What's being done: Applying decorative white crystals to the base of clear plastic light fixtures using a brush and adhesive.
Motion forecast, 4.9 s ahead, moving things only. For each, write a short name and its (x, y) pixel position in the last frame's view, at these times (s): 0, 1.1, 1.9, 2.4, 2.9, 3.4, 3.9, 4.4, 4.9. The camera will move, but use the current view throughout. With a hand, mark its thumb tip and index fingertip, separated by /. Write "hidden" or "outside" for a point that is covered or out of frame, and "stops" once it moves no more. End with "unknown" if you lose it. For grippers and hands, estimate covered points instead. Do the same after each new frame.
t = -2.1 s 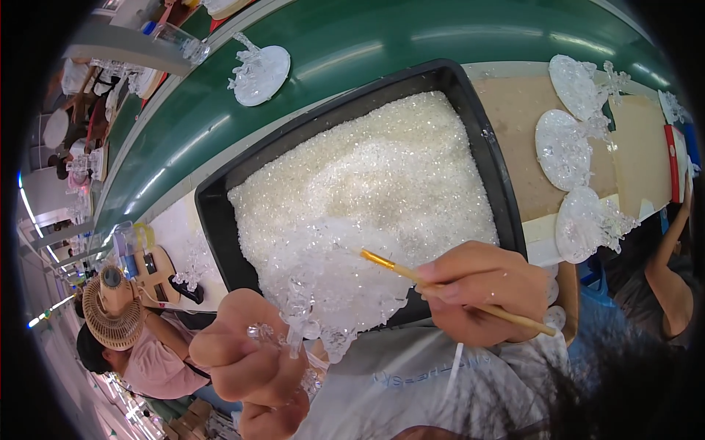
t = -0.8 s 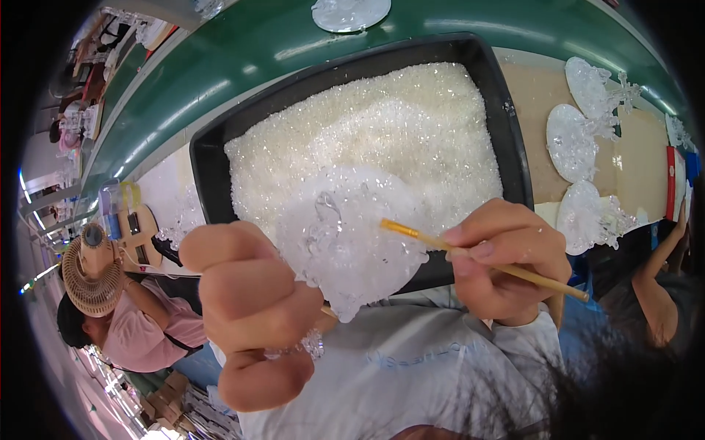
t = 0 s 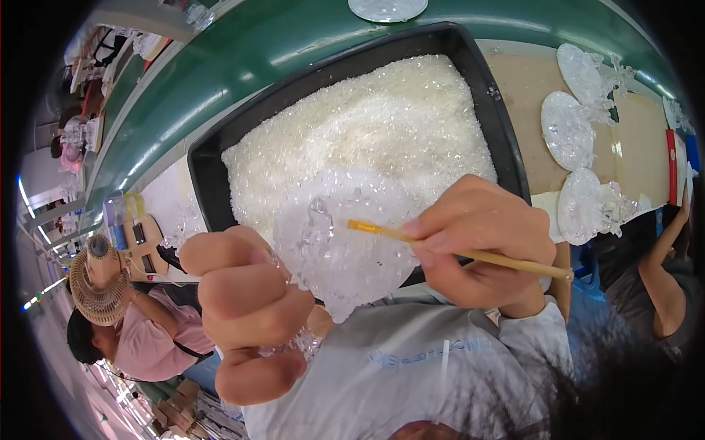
clear plastic ornament with round base: (339, 242) (341, 264) (317, 252) (308, 261) (313, 257) (320, 264) (328, 254) (307, 253) (333, 122)
small wooden paintbrush: (457, 249) (358, 106) (434, 187) (434, 210) (435, 208) (435, 212) (454, 190) (469, 223) hidden
left hand: (323, 336)/(284, 364) (306, 395)/(276, 350) (312, 349)/(258, 320) (314, 350)/(259, 305) (304, 331)/(255, 302) (291, 342)/(247, 306) (286, 355)/(245, 305) (282, 333)/(239, 320) (227, 145)/(208, 161)
right hand: (421, 242)/(421, 237) (398, 169)/(388, 146) (385, 203)/(375, 200) (391, 216)/(377, 218) (381, 214)/(369, 221) (367, 221)/(353, 227) (392, 208)/(380, 211) (410, 203)/(390, 206) unknown

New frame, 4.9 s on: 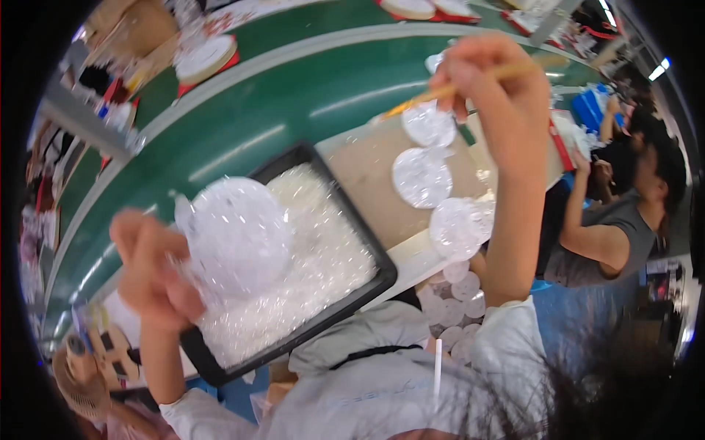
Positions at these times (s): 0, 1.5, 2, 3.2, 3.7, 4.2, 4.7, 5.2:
clear plastic ornament with round base: (228, 242) (294, 228) (292, 242) (284, 272) (263, 265) (245, 277) (233, 275) (236, 268)
small wooden paintbrush: (463, 85) (302, 201) (319, 224) (273, 219) (339, 275) (327, 295) (326, 298) (325, 274)
left hand: (181, 260)/(172, 269) (247, 298)/(218, 252) (259, 287)/(244, 241) (261, 303)/(250, 284) (218, 253)/(231, 225) (212, 276)/(220, 239) (179, 280)/(200, 236) (146, 328)/(137, 241)
right hand: (457, 67)/(446, 56) (306, 201)/(300, 194) (328, 226)/(303, 208) (269, 249)/(263, 244) (309, 264)/(290, 257) (302, 289)/(281, 287) (300, 291)/(296, 290) (280, 270)/(268, 256)

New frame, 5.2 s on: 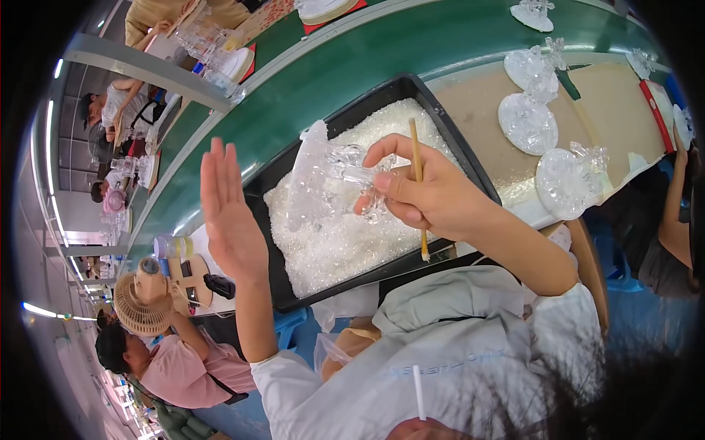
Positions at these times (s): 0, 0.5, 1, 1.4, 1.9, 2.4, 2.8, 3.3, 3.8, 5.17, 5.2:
clear plastic ornament with round base: (327, 176) (320, 197) (306, 192) (313, 172) (347, 196) (334, 178) (327, 185) (327, 178) (329, 179) (332, 165) (333, 166)
small wooden paintbrush: (420, 189) (411, 199) (398, 181) (399, 154) (294, 132) (362, 166) (426, 203) (415, 226) (401, 244) (393, 224) (395, 223)
left hand: (221, 225)/(230, 156) (273, 229)/(303, 180) (294, 200)/(274, 154) (212, 195)/(203, 163) (333, 185)/(305, 135) (325, 178)/(294, 150) (328, 179)/(281, 168) (344, 186)/(291, 168) (352, 189)/(294, 168) (325, 212)/(302, 198) (326, 213)/(302, 198)
right hand: (373, 179)/(362, 168) (364, 193)/(373, 188) (348, 180)/(359, 178) (351, 158)/(347, 144) (313, 152)/(288, 118) (352, 127)/(348, 94) (420, 209)/(420, 187) (406, 227)/(401, 217) (386, 249)/(381, 234) (380, 243)/(387, 212) (378, 243)/(384, 210)

